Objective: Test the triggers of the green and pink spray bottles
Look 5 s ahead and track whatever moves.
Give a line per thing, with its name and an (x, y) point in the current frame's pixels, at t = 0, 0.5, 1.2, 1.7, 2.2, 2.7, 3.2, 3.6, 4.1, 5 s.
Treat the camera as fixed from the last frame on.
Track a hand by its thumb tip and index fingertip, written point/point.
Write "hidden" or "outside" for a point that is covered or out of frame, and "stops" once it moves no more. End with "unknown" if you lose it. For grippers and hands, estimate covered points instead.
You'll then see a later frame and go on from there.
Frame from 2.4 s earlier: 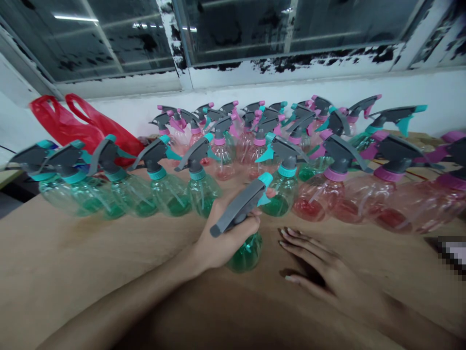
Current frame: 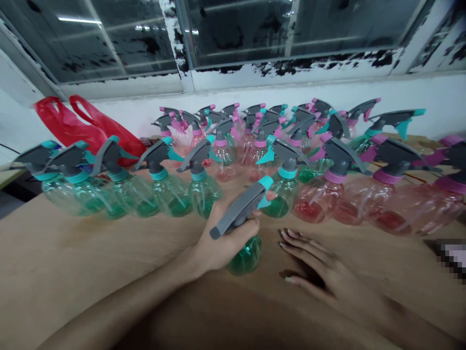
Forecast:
green spray bottle with teal trigger: (243, 226) (243, 226) (243, 226) (243, 226) (244, 228) (248, 225) (241, 217) (242, 195) (240, 188) (240, 181)
left hand: (257, 219)/(259, 217) (258, 219)/(261, 216) (255, 218)/(260, 215) (254, 220)/(257, 220) (256, 215)/(251, 216) (264, 211)/(258, 198) (230, 240)/(218, 203) (211, 272)/(217, 252) (223, 259)/(229, 248) (264, 259)/(271, 257)
right hand: (292, 276)/(280, 245) (292, 277)/(281, 246) (292, 276)/(281, 245) (291, 276)/(281, 246) (288, 280)/(277, 242) (240, 274)/(258, 226) (234, 240)/(252, 209) (236, 214)/(251, 187) (234, 208)/(251, 180) (272, 189)/(289, 178)

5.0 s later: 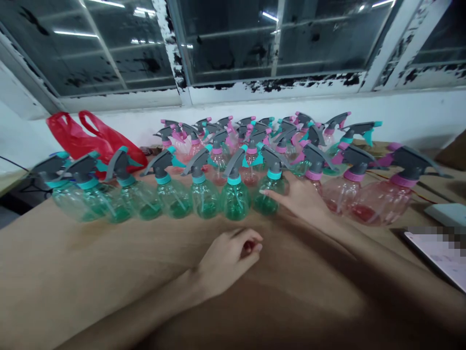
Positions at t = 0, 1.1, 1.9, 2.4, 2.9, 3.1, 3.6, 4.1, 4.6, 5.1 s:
green spray bottle with teal trigger: (272, 182) (281, 191) (284, 214) (252, 228) (249, 222) (249, 219) stops
left hand: (257, 248)/(262, 247) (257, 227)/(261, 226) (296, 236)/(283, 198) (263, 217)/(271, 209) (261, 215)/(272, 205) (260, 216)/(272, 208) (257, 218)/(269, 212) (265, 213)/(272, 204) (261, 215)/(277, 200) (259, 216)/(277, 197)
right hand: (262, 190)/(277, 180) (269, 203)/(285, 184) (285, 247)/(290, 212) (258, 275)/(264, 230) (290, 259)/(283, 228) (290, 262)/(283, 227) (293, 265)/(284, 229) (294, 259)/(284, 226) (293, 259)/(283, 233) (293, 258)/(284, 230)

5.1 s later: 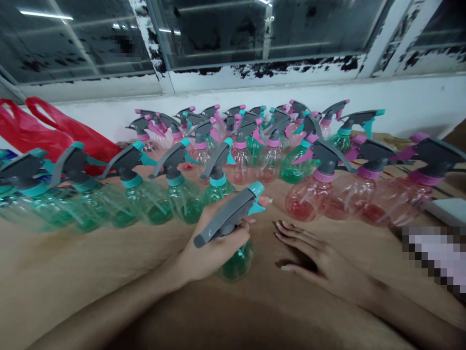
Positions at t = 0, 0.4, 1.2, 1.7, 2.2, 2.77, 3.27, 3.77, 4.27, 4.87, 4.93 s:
left hand: (245, 228)/(267, 203) (245, 228)/(268, 206) (243, 230)/(254, 225) (244, 227)/(256, 214) (243, 228)/(260, 210) (242, 228)/(256, 214) (243, 227)/(251, 222) (240, 230)/(248, 226) (246, 227)/(258, 215) (245, 224)/(247, 223) (245, 223)/(247, 222)

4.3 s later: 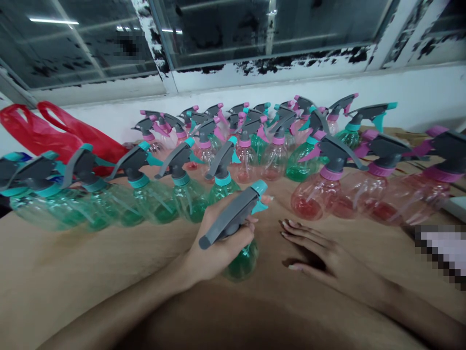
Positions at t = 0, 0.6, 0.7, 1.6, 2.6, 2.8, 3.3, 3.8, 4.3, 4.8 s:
left hand: (252, 226)/(264, 213) (251, 223)/(253, 222) (251, 222)/(253, 221) (253, 222)/(255, 219) (250, 227)/(258, 220) (252, 226)/(254, 219) (250, 226)/(252, 223) (250, 227)/(252, 221) (250, 227)/(253, 223) (251, 225)/(260, 214)

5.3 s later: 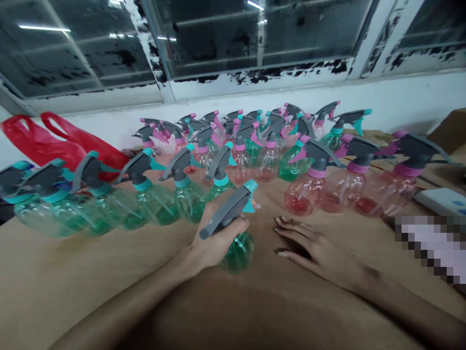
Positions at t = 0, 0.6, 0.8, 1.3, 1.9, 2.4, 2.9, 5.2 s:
green spray bottle with teal trigger: (234, 227) (262, 209) (267, 203) (264, 184) (262, 180) stops
pink spray bottle with pink trigger: (311, 180) (311, 180) (311, 180) (311, 180) (311, 180) (311, 180) (313, 186) (236, 225)
left hand: (245, 218)/(251, 215) (279, 189)/(277, 187) (293, 185)/(284, 167) (251, 244)/(247, 215) (255, 253)/(258, 242) (270, 245)/(271, 241) (282, 239)/(280, 232) (248, 218)/(248, 213)
right hand: (283, 254)/(274, 230) (254, 246)/(268, 207) (259, 228)/(273, 194) (259, 206)/(270, 181) (268, 206)/(275, 183) (315, 189)/(334, 174) (301, 199)/(320, 178) (296, 247)/(290, 215)

